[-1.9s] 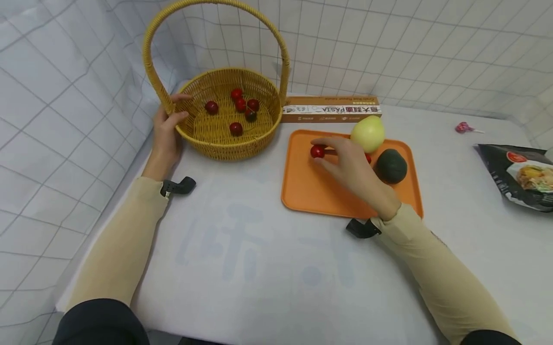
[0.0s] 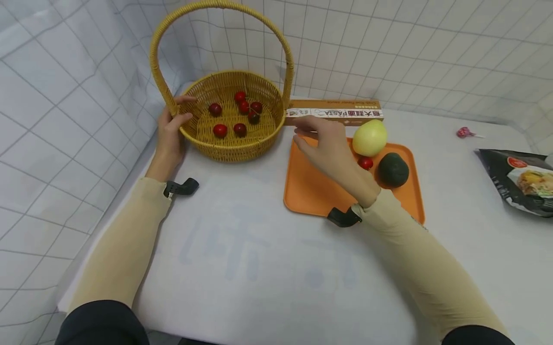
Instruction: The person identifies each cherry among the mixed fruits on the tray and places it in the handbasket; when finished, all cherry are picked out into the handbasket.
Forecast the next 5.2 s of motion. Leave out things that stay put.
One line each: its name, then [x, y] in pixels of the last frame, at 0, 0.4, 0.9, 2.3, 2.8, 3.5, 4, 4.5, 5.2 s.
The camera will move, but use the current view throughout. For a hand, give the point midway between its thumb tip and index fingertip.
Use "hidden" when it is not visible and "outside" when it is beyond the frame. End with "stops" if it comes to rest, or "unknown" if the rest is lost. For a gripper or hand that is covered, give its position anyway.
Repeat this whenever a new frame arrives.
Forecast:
red cherry: [365, 163] hidden hidden [361, 168] [349, 167] [332, 156] [290, 126] [276, 116] [276, 116]
right hand: [284, 130] [315, 147] [341, 151] [346, 167] [334, 169] [315, 158] [271, 126] [269, 120] [317, 151]

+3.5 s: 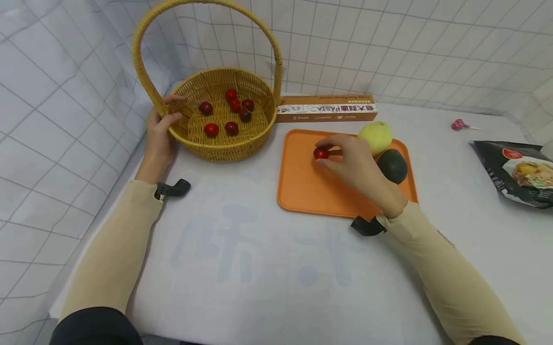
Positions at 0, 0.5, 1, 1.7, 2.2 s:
red cherry: [321, 153] [273, 123] [257, 114] stops
right hand: [307, 155] [261, 124] [259, 118] [309, 148] [368, 159]

